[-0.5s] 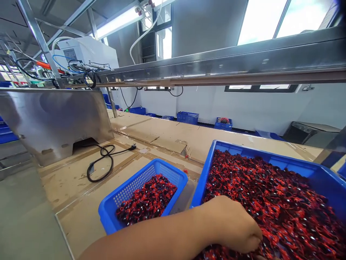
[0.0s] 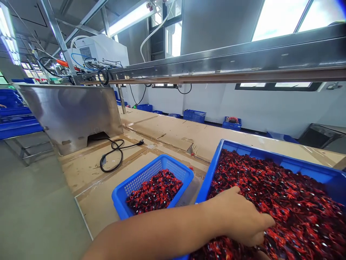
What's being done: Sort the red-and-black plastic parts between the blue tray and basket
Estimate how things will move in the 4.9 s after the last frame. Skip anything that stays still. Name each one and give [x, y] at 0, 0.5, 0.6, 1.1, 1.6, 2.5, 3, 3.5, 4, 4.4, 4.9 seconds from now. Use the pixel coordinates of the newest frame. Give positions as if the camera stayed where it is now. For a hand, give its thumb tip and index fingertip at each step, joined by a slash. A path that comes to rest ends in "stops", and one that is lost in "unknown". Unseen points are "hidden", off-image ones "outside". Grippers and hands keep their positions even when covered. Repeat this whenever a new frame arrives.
handful of red-and-black plastic parts: hidden [289, 248] [309, 219] [322, 192] [315, 206] [310, 208] [316, 210] [310, 208] [317, 209] [312, 210] [313, 212]
left hand: [266, 237]/[265, 228] [290, 210]/[271, 198] [294, 177]/[278, 181] [296, 186]/[344, 222] [290, 182]/[323, 217] [309, 185]/[333, 215] [299, 185]/[320, 215] [301, 186]/[323, 215] [303, 184]/[328, 216] [317, 187]/[335, 217] [321, 190]/[324, 209]

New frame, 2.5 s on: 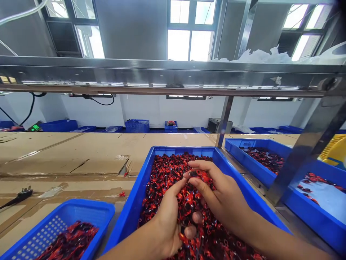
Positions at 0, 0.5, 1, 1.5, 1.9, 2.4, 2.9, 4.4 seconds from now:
right hand: [194, 179]/[189, 165] [195, 186]/[185, 174] [190, 188]/[182, 175] [191, 190]/[186, 178] [210, 162]/[207, 163] [211, 157]/[202, 160] [209, 165]/[211, 167] [205, 172]/[206, 173]

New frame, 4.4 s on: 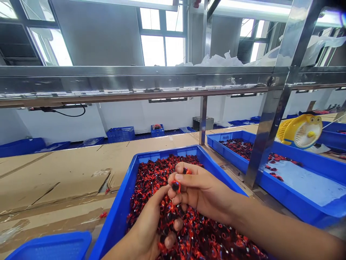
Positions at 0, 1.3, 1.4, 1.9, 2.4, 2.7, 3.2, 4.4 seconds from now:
handful of red-and-black plastic parts: [169, 213] [162, 202] [161, 203] [156, 202] [158, 208] [159, 208] [162, 210] [163, 207]
left hand: [173, 184]/[178, 200] [162, 177]/[172, 187] [160, 177]/[173, 190] [154, 175]/[171, 193] [154, 178]/[168, 200] [156, 178]/[169, 197] [163, 179]/[179, 201] [164, 182]/[173, 194]
right hand: [177, 176]/[180, 176] [169, 196]/[172, 193] [169, 190]/[171, 193] [173, 186]/[163, 181] [176, 189]/[163, 181] [182, 168]/[177, 180] [169, 192]/[167, 185] [173, 183]/[173, 190]

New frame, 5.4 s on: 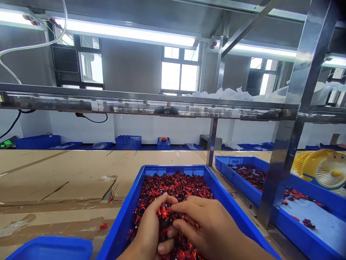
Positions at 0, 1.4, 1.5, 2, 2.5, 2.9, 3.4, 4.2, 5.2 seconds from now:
handful of red-and-black plastic parts: [166, 218] [165, 220] [166, 222] [168, 229] [168, 229] [170, 227] [168, 226] [171, 227] [174, 223]
left hand: [167, 194]/[176, 204] [167, 197]/[172, 207] [167, 196]/[171, 206] [172, 201]/[175, 214] [173, 199]/[176, 211] [172, 198]/[175, 208] [170, 197]/[174, 208] [172, 196]/[180, 213] [174, 192]/[182, 210]
right hand: [179, 221]/[171, 210] [171, 225]/[170, 214] [167, 241]/[166, 218] [167, 252]/[159, 232] [174, 235]/[167, 219] [192, 192]/[186, 204] [179, 227]/[166, 216] [186, 195]/[183, 214] [187, 189]/[193, 212]

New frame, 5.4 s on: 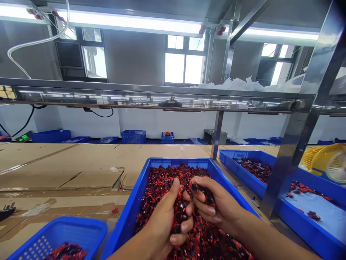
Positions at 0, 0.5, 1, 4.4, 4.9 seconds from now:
handful of red-and-black plastic parts: [181, 212] [181, 210] [181, 212] [189, 217] [185, 210]
left hand: [177, 178]/[189, 198] [173, 177]/[191, 202] [179, 180]/[191, 205] [184, 190]/[184, 182] [188, 196]/[205, 215]
right hand: [196, 177]/[203, 199] [194, 177]/[192, 194] [186, 184]/[186, 195] [173, 191]/[175, 212] [173, 210]/[172, 207]

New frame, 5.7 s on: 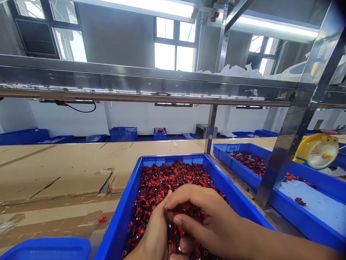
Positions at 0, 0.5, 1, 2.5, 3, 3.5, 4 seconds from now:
handful of red-and-black plastic parts: [177, 227] [184, 231] [182, 233] [177, 215] [178, 214] [169, 212] [167, 210]
left hand: [178, 195]/[186, 226] [190, 195]/[195, 225] [177, 186]/[189, 229] [177, 182]/[183, 203] [184, 188]/[182, 210] [171, 187]/[177, 183] [162, 176]/[172, 192]
right hand: [181, 218]/[167, 210] [182, 226]/[176, 201] [181, 232]/[178, 213] [186, 222]/[190, 207] [179, 209]/[177, 198] [189, 209]/[183, 196] [187, 218]/[183, 201]

